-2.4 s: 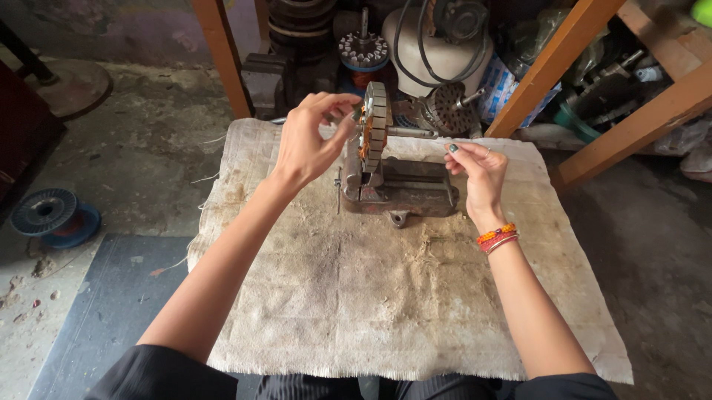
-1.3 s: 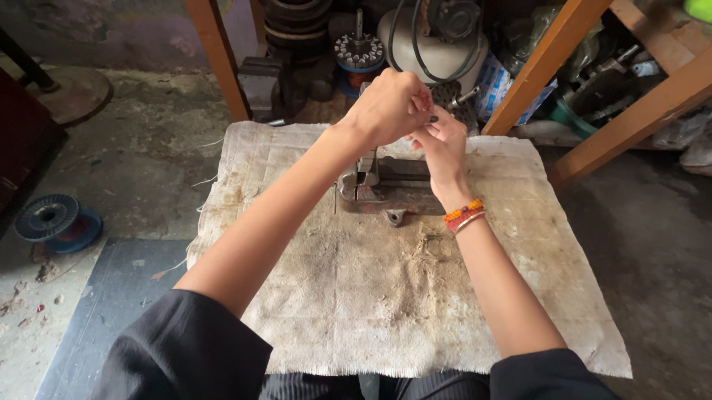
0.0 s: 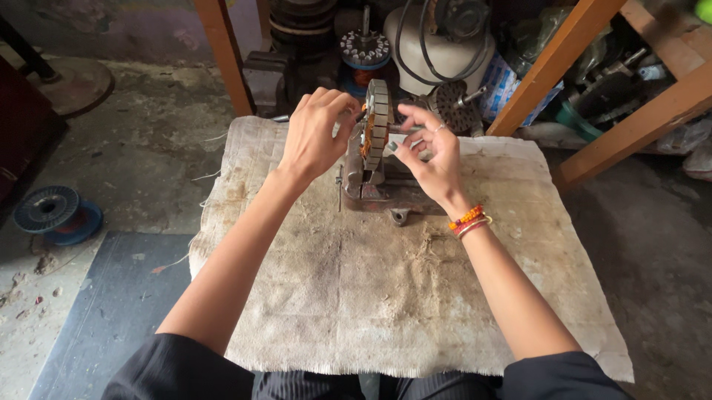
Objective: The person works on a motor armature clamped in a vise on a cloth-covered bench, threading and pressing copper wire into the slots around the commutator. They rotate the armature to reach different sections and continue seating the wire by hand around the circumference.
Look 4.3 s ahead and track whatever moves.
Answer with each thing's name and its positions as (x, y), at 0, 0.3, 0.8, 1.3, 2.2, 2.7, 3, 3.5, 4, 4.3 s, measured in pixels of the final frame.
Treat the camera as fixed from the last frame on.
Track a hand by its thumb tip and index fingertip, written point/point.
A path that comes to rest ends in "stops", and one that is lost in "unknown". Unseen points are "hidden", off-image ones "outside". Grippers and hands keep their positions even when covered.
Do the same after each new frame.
thin copper wire: (363, 113) (398, 123) (401, 129) (408, 128) (440, 146) (445, 114) (445, 109) (429, 110) (392, 112) (392, 112)
left hand: (350, 120)/(354, 109) (351, 120)/(353, 109) (355, 129)/(355, 123) (359, 128)/(358, 123) (370, 128)/(368, 98) (432, 117)/(430, 104) (430, 105)/(433, 100) (422, 106)/(423, 93) (369, 101)/(370, 92) (359, 106)/(361, 100)
right hand: (397, 147)/(401, 114) (407, 132)/(401, 122) (408, 133)/(401, 128) (413, 131)/(405, 127) (449, 150)/(443, 148) (451, 117)/(445, 118) (450, 114)/(445, 114) (406, 114)/(403, 109) (401, 118)/(398, 115) (398, 118)/(395, 111)

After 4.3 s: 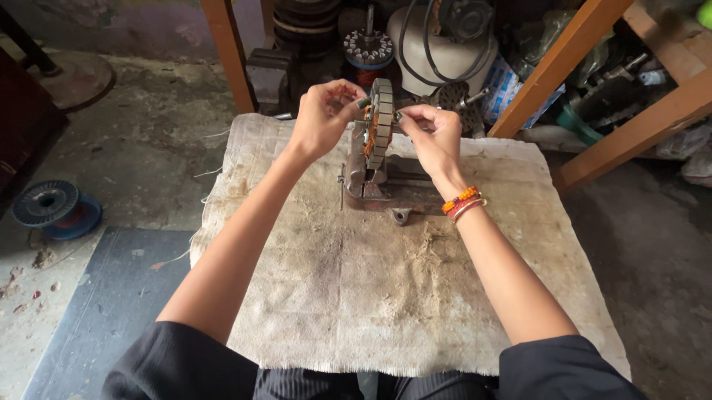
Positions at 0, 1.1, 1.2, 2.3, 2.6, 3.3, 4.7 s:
thin copper wire: (395, 112) (412, 123) (419, 130) (449, 111) (441, 107) (398, 110) (427, 136)
left hand: (361, 106)/(364, 99) (354, 130)/(358, 121) (356, 133)/(362, 124) (428, 120)/(423, 103) (431, 98)/(431, 92) (373, 98)/(374, 87) (352, 127)/(358, 113)
right hand: (400, 118)/(398, 111) (420, 130)/(416, 123) (426, 135)/(423, 129) (457, 116)/(452, 112) (427, 130)/(450, 86) (405, 116)/(402, 112) (435, 141)/(429, 136)

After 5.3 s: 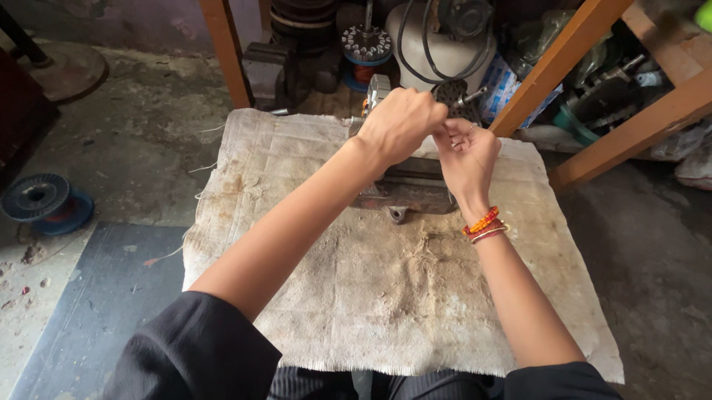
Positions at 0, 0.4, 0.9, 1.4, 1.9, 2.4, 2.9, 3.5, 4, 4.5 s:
slotted motor armature with copper windings: (376, 98) (376, 98) (376, 98) (376, 98) (376, 98) (376, 98) (376, 98) (377, 121) stops
thin copper wire: (445, 121) (429, 113) (407, 106) (395, 108) (354, 117) (413, 119) (448, 141) (464, 146) (470, 134) (457, 115)
left hand: (422, 123)/(422, 121) (423, 111)/(421, 108) (404, 94)/(404, 84) (346, 79)/(348, 78) (339, 101)/(341, 97) (341, 125)/(345, 115) (344, 133)/(355, 116) (376, 134)/(369, 98) (443, 140)/(463, 107) (452, 123)/(454, 117)
right hand: (435, 126)/(438, 126) (411, 123)/(412, 109) (412, 115)/(407, 110) (402, 113)/(399, 107) (405, 137)/(403, 113) (423, 127)/(418, 119) (452, 148)/(448, 144) (469, 149)/(464, 149) (475, 138)/(471, 140) (447, 146)/(463, 104)

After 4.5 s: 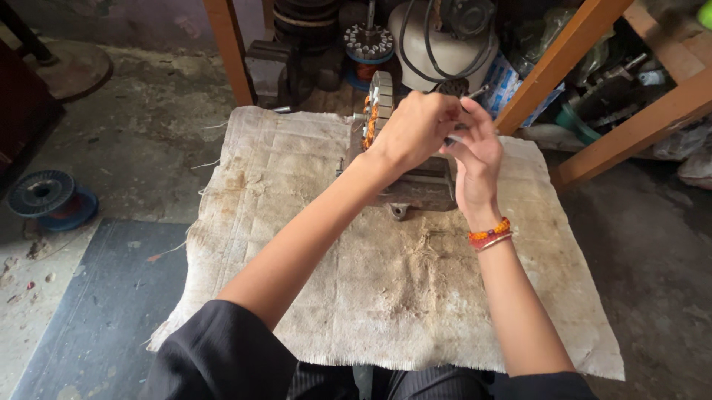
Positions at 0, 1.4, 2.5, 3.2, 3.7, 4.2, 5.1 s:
thin copper wire: (458, 113) (359, 113) (440, 133) (463, 140) (474, 126) (461, 119) (399, 99)
left hand: (453, 121)/(455, 115) (345, 112)/(349, 104) (355, 128)/(358, 120) (386, 129)/(376, 96) (429, 140)/(445, 105) (441, 130)/(443, 125) (381, 86)/(380, 83)
right hand: (448, 144)/(464, 102) (405, 140)/(410, 109) (447, 137)/(442, 133) (468, 143)/(461, 144) (482, 130)/(473, 129) (466, 133)/(472, 115) (409, 107)/(404, 98)

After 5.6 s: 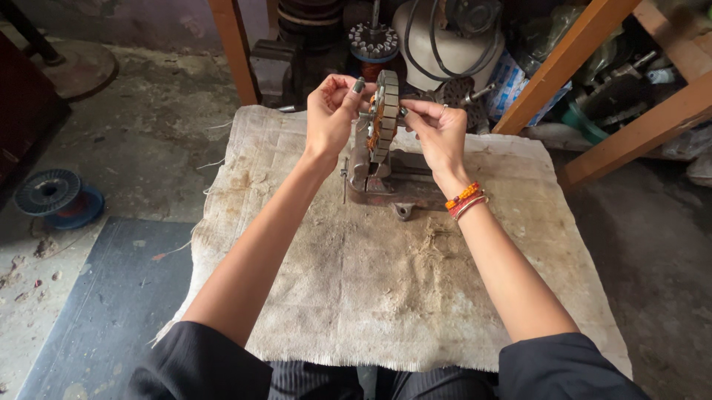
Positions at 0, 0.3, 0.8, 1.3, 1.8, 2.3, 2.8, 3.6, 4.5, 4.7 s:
thin copper wire: (399, 106) (367, 105) (422, 123) (427, 128) (506, 251) (411, 101) (399, 103) (401, 103) (405, 112) (402, 123)
left hand: (359, 85)/(360, 89) (356, 92)/(354, 96) (359, 113)/(357, 111) (364, 122)/(364, 115) (362, 128)/(368, 111) (373, 108)/(373, 92) (371, 117)/(374, 101) (371, 120)/(378, 101) (357, 124)/(362, 99) (366, 126)/(375, 90)
right hand: (405, 113)/(402, 100) (407, 139)/(415, 105) (431, 128)/(424, 123) (436, 131)/(428, 128) (429, 162)/(410, 172) (417, 107)/(411, 97) (403, 110)/(400, 100) (407, 106)/(399, 102) (416, 115)/(405, 112) (416, 133)/(407, 128)

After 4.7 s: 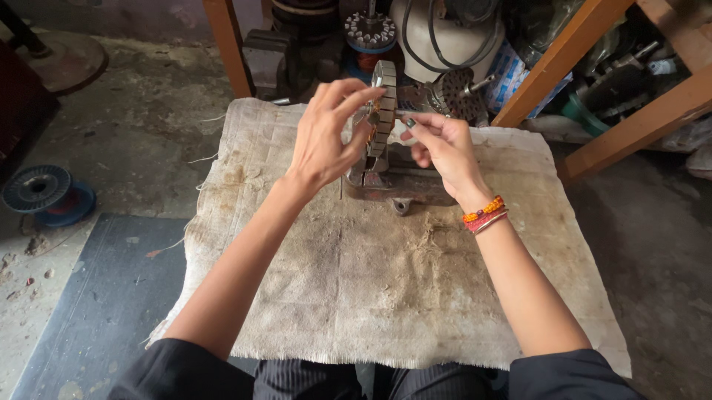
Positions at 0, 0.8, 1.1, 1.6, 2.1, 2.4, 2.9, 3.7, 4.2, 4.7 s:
thin copper wire: (400, 116) (429, 129) (461, 124) (457, 133) (415, 101) (403, 103) (400, 102) (422, 105) (421, 105) (427, 112)
left hand: (363, 119)/(372, 82) (379, 121)/(382, 86) (429, 150)/(449, 112) (449, 129)/(439, 135) (405, 88)/(406, 80) (367, 81)/(365, 75) (356, 90)/(351, 88) (353, 109)/(349, 103) (354, 109)/(359, 99) (353, 117)/(355, 108)
right hand: (414, 126)/(405, 121) (436, 138)/(431, 127) (456, 134)/(457, 118) (417, 158)/(422, 166) (421, 114)/(412, 113) (411, 107)/(406, 104) (406, 106)/(401, 102) (433, 111)/(424, 106) (431, 108)/(422, 104) (438, 115)/(428, 113)

